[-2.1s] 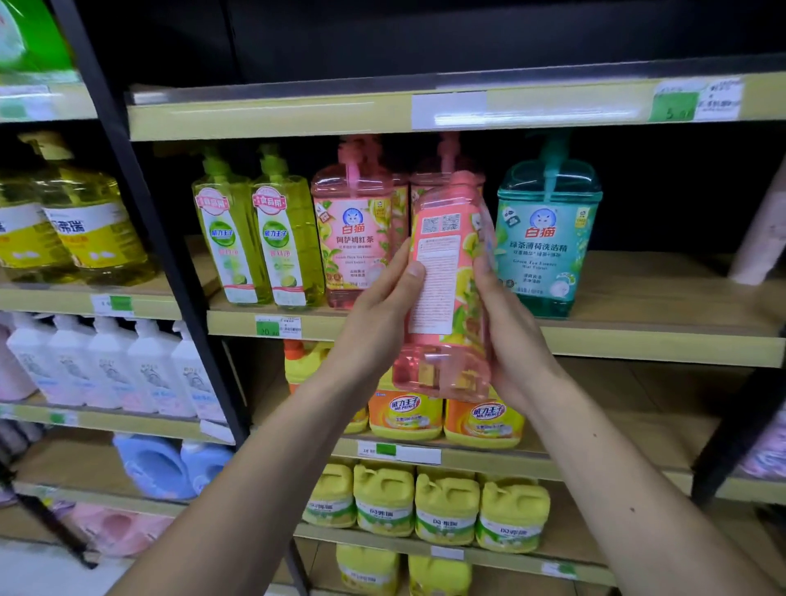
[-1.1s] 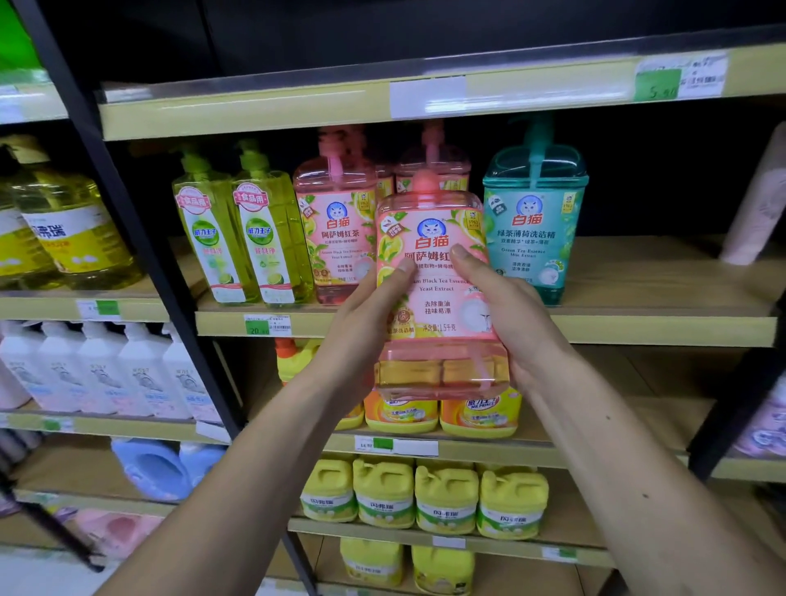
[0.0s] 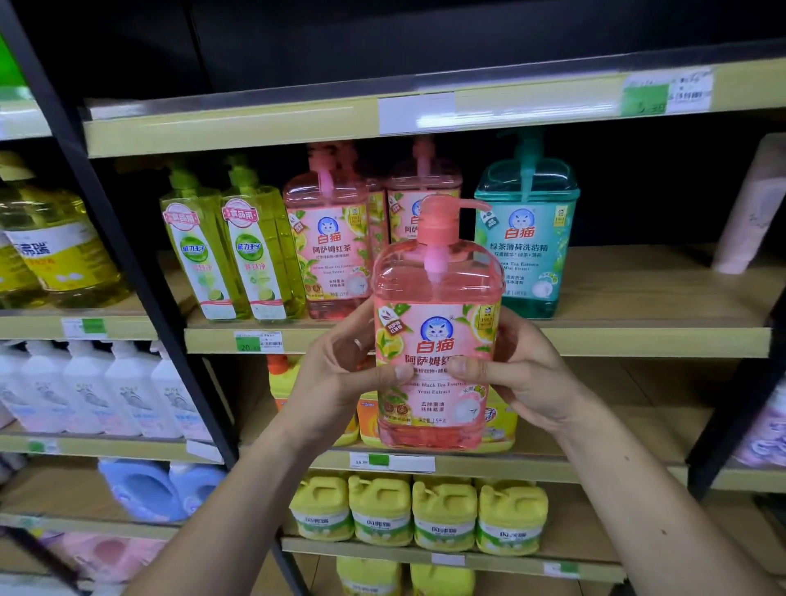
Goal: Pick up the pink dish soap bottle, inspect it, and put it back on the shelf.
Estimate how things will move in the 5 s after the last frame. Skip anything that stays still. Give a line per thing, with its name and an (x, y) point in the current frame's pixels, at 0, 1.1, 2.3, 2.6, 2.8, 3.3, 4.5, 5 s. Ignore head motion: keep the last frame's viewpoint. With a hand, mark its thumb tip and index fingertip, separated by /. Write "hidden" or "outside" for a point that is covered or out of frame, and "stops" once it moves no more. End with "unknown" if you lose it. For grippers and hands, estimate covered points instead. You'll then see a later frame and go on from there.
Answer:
pink dish soap pump bottle: (435, 338) (397, 328) (426, 369) (434, 400) (435, 399) (466, 410) (415, 234) (425, 243)
left hand: (416, 372)/(407, 303) (359, 362)/(405, 374) (387, 340)/(422, 343) (406, 428)/(412, 390) (405, 430)/(424, 368) (462, 430)/(472, 372) (412, 254)/(379, 175) (419, 215)/(394, 154)
right hand: (450, 370)/(444, 317) (442, 318)/(446, 274) (391, 434)/(455, 322) (411, 465)/(470, 365) (420, 447)/(475, 354) (435, 448)/(490, 355) (423, 270)/(435, 199) (432, 244)/(450, 158)

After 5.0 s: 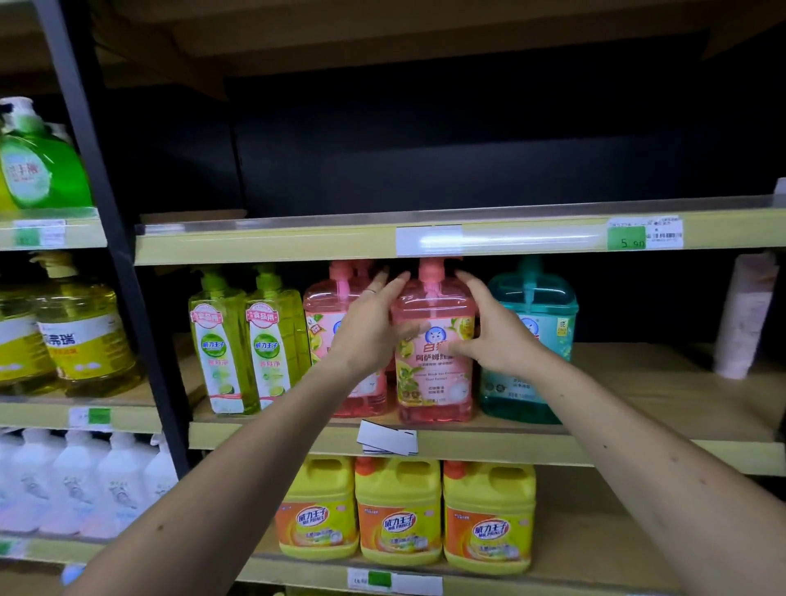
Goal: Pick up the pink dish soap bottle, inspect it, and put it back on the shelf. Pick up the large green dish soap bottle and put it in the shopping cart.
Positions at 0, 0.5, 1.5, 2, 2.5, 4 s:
pink dish soap pump bottle: (435, 348) (433, 351) (427, 354) (424, 351) (421, 349) (456, 353)
large green dish soap pump bottle: (531, 344) (531, 344) (531, 344) (531, 344) (531, 344) (588, 365)
left hand: (429, 322)/(406, 266) (411, 315)/(400, 269) (395, 306)/(343, 308) (394, 313)/(341, 296) (392, 315)/(340, 304) (608, 401)/(555, 341)
right hand: (442, 349)/(457, 271) (420, 310)/(464, 278) (390, 291)/(438, 302) (394, 291)/(444, 296) (441, 310)/(462, 274) (599, 397)/(598, 324)

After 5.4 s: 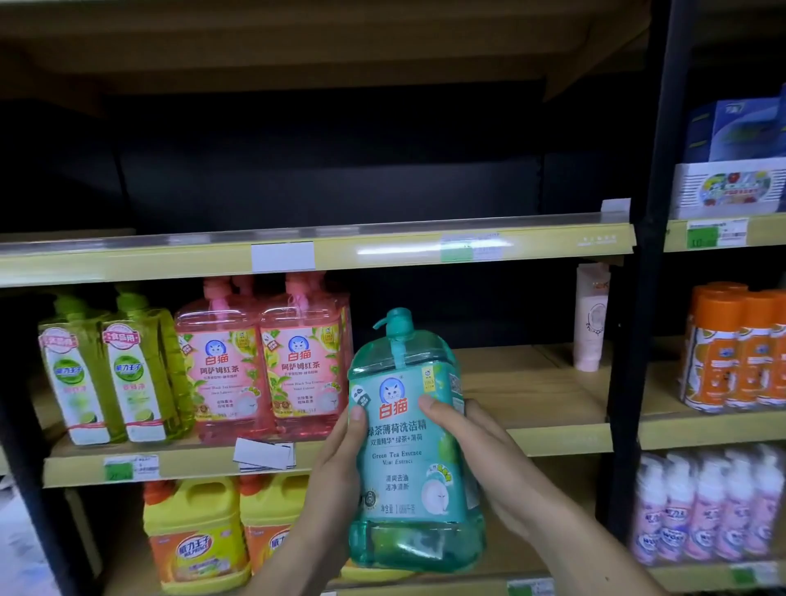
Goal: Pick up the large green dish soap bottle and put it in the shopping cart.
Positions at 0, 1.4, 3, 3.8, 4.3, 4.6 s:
large green dish soap pump bottle: (413, 449) (401, 465) (444, 452) (439, 492) (490, 530) outside
left hand: (363, 402)/(379, 394) (347, 407)/(388, 417) (425, 458)/(410, 388) (419, 425)/(417, 427) (445, 504)/(432, 469) (445, 560)/(441, 517)
right hand: (416, 396)/(418, 397) (404, 461)/(410, 433) (455, 415)/(419, 430) (500, 406)/(430, 436) (494, 462)/(478, 481) (533, 538)/(511, 529)

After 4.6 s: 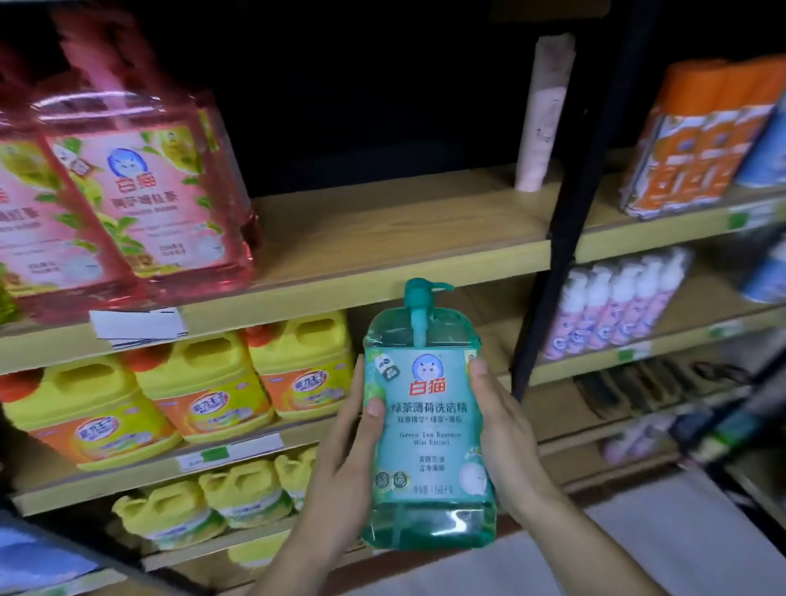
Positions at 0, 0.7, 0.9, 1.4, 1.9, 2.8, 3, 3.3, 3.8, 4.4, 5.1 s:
large green dish soap pump bottle: (427, 428) outside hidden hidden hidden hidden hidden hidden hidden hidden hidden
left hand: (377, 400)/(370, 359) outside outside unknown
right hand: (470, 362)/(448, 358) outside unknown

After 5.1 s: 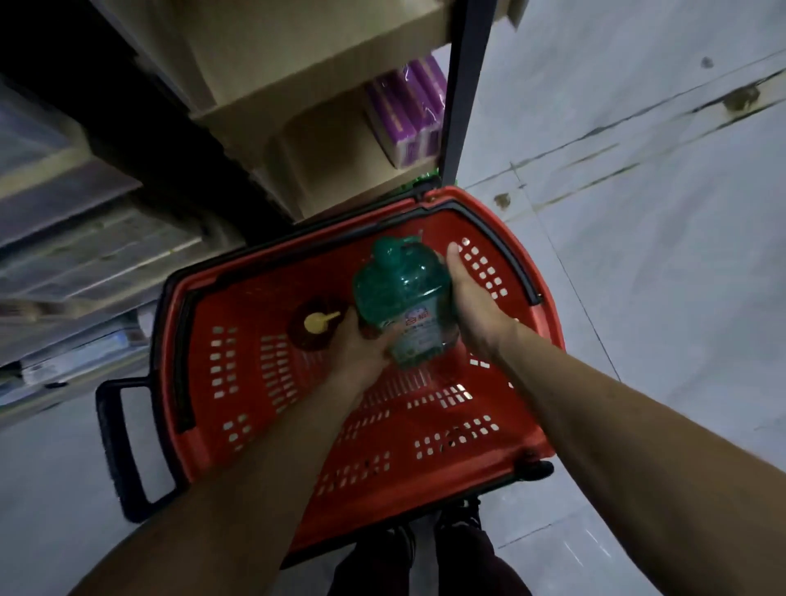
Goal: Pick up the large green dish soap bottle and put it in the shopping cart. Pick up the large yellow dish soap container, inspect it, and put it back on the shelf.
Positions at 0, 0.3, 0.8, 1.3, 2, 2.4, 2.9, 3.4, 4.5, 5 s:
large green dish soap pump bottle: (407, 301) (407, 297) (400, 289) (397, 285) (404, 289) (404, 289) (404, 289) hidden hidden hidden
left hand: (402, 323)/(380, 305) (406, 319)/(375, 293) (396, 310)/(369, 284) (391, 309)/(376, 308) (378, 320)/(369, 301) (353, 276)/(373, 257) unknown
right hand: (446, 239)/(405, 273) (436, 264)/(413, 274) (431, 268)/(411, 279) (424, 258)/(412, 272) (436, 272)/(429, 284) (621, 236)/(582, 298) unknown

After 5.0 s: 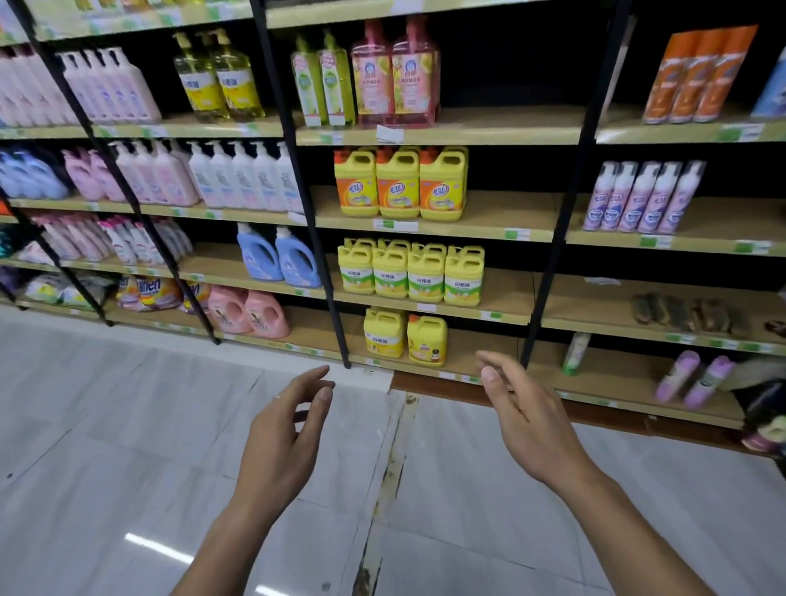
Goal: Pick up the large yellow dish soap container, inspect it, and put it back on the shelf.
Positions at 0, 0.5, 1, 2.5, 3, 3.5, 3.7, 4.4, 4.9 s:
large yellow dish soap jug with orange pump: (356, 183) (356, 183) (356, 183) (351, 180) (338, 183) (334, 188) (342, 198) (359, 212) (346, 201)
left hand: (325, 392)/(329, 369) (330, 274)/(330, 265) (307, 229)/(309, 224) (351, 195)/(344, 176) (334, 195)/(328, 177) (323, 180)/(334, 177) (331, 179)/(345, 185) (355, 191)/(359, 201) (338, 187)/(346, 197)
right hand: (490, 371)/(472, 353) (416, 239)/(406, 239) (365, 202)/(363, 204) (356, 165)/(366, 160) (340, 180)/(342, 175) (349, 157)/(356, 158) (360, 163)/(367, 167) (363, 194)/(373, 202) (352, 185)/(358, 192)

